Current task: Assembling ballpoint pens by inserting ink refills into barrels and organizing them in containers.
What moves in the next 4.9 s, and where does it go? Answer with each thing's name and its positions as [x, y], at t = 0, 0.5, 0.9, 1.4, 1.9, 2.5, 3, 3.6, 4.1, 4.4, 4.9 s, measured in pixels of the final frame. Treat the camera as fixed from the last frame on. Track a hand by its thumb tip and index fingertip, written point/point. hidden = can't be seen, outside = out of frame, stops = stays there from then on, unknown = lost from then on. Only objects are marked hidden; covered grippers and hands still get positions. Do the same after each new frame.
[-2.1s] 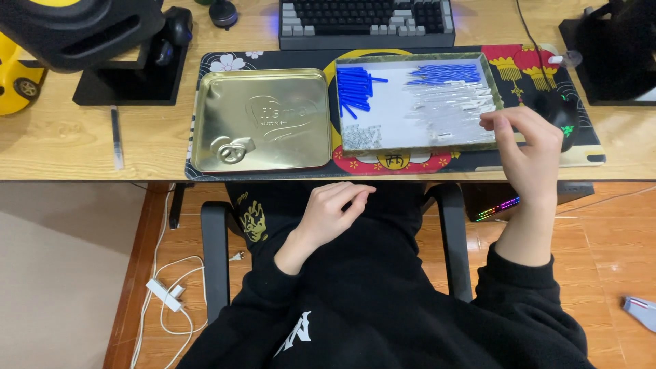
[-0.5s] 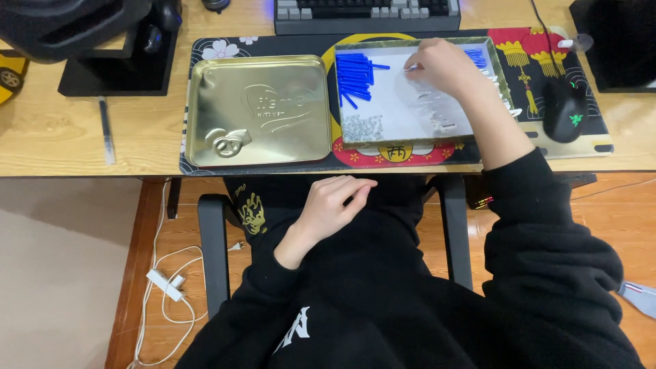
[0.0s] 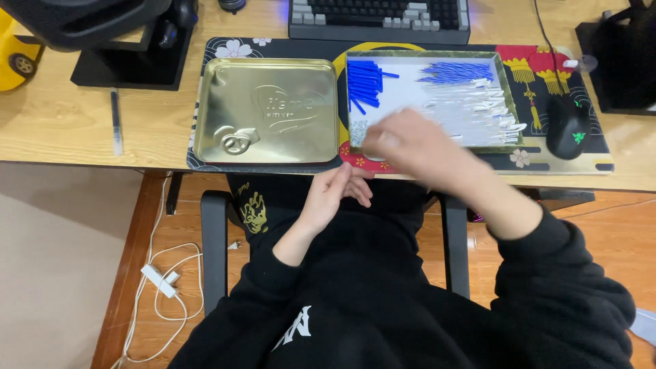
clear pen barrel with white clip: hidden [325, 167] [345, 176] [359, 177] [352, 173] [351, 171] [349, 171] [353, 169] stops
left hand: [347, 163]/[372, 171] [315, 150]/[332, 150] [346, 166]/[353, 162] [366, 183]/[365, 169] [362, 179]/[361, 165] [360, 177]/[359, 162] [357, 174]/[356, 161] [360, 176]/[359, 161] [360, 176]/[359, 162] [363, 178]/[362, 164] [363, 177]/[362, 158]
right hand: [365, 148]/[362, 147] [381, 117]/[380, 114] [379, 119]/[381, 114] [370, 159]/[370, 148] [366, 161]/[369, 152] [368, 162]/[371, 153] [390, 129]/[388, 122] [445, 65]/[450, 63] [451, 55]/[453, 54] [450, 71]/[453, 67] [461, 59]/[453, 55]

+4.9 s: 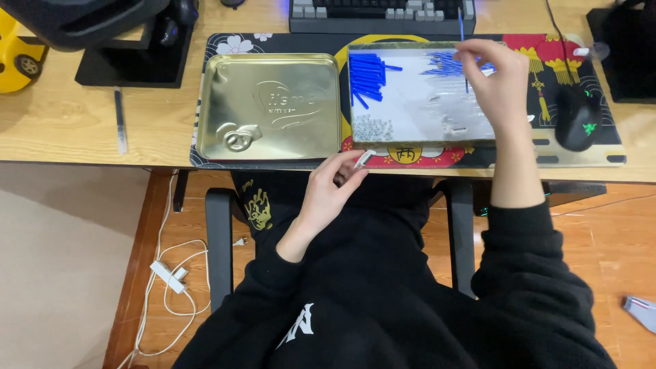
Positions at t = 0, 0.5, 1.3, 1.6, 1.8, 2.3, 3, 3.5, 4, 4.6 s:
clear pen barrel with white clip: [357, 165] [350, 163] [341, 162] [345, 162] [344, 161] [336, 159] [343, 161] [342, 162] [345, 162] [353, 165]
thin blue ink refill: [463, 49] [438, 99] hidden hidden hidden hidden hidden hidden hidden hidden
blue pen plunger: hidden hidden hidden [367, 92] [366, 106] [361, 156] [394, 138] [374, 150] [370, 155] [374, 161]
left hand: [365, 173]/[364, 154] [358, 168]/[355, 151] [350, 164]/[347, 148] [353, 164]/[351, 149] [353, 164]/[350, 148] [346, 158]/[342, 143] [352, 164]/[347, 152] [348, 163]/[344, 153] [350, 164]/[348, 155] [355, 168]/[354, 159]
right hand: [466, 51]/[457, 47] [435, 101]/[430, 96] [381, 104]/[372, 105] [371, 96]/[371, 88] [375, 95]/[375, 90] [351, 163]/[347, 156] [392, 138]/[394, 126] [368, 153]/[374, 141] [361, 158]/[364, 147] [381, 160]/[394, 110]

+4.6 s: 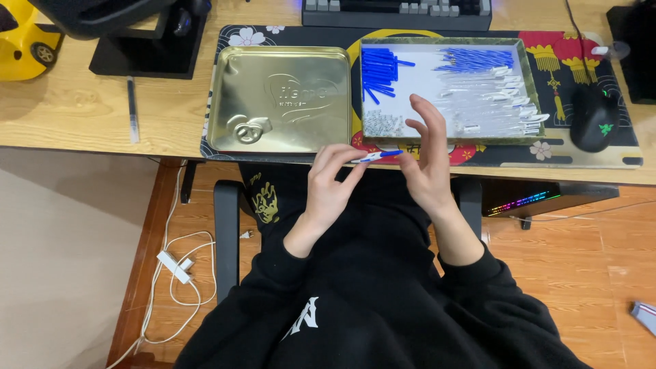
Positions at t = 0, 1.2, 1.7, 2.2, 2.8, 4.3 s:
clear pen barrel with white clip: [365, 159] [379, 170] [367, 160] [241, 79] [226, 63] [222, 86]
blue pen plunger: [386, 155] [400, 169] [388, 158] [248, 68] hidden hidden
left hand: [366, 162]/[366, 153] [380, 173]/[381, 162] [366, 163]/[365, 153] [245, 87]/[243, 80] [232, 73]/[227, 72] [367, 147]/[366, 123]
right hand: [394, 154]/[409, 104] [420, 171]/[428, 110] [464, 157]/[481, 95] [547, 96]/[556, 99] [582, 106]/[601, 87] [460, 82]/[466, 70]

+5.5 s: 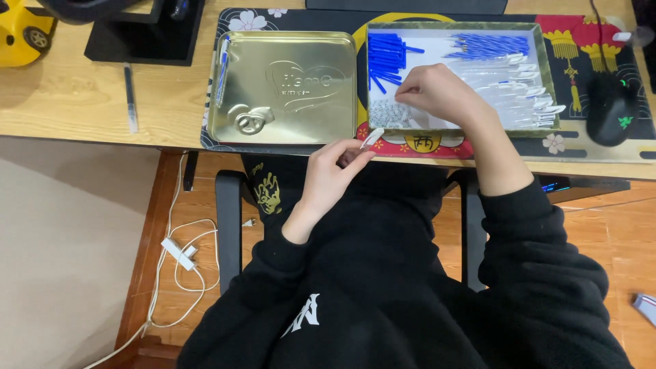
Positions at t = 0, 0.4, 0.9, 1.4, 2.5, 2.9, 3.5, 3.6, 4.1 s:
clear pen barrel with white clip: [366, 144] [370, 145] [366, 145] [384, 174] [375, 159] stops
thin blue ink refill: hidden hidden hidden hidden hidden hidden hidden [498, 54] [531, 129]
left hand: [372, 157]/[368, 150] [373, 157]/[369, 151] [371, 156]/[367, 144] [388, 178]/[391, 163] [384, 166]/[381, 156] stops
right hand: [398, 99]/[399, 99] [407, 110]/[412, 109] [411, 102]/[419, 100] [424, 167]/[424, 161] [410, 143]/[406, 127] [458, 50]/[460, 61] [492, 16]/[490, 15] [509, 25]/[512, 18] [497, 104]/[495, 93]

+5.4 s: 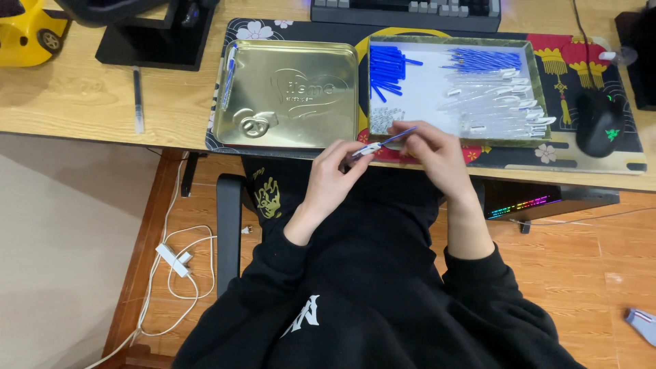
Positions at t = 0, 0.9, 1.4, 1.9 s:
clear pen barrel with white clip: [362, 153] [355, 151] [375, 160] [369, 159]
blue pen plunger: hidden [414, 120] [401, 151] [398, 150]
left hand: [370, 157]/[367, 148] [367, 154]/[363, 144] [385, 163]/[384, 152] [379, 162]/[376, 153]
right hand: [406, 133]/[393, 125] [417, 127]/[415, 117] [400, 151]/[397, 147] [389, 151]/[387, 144]

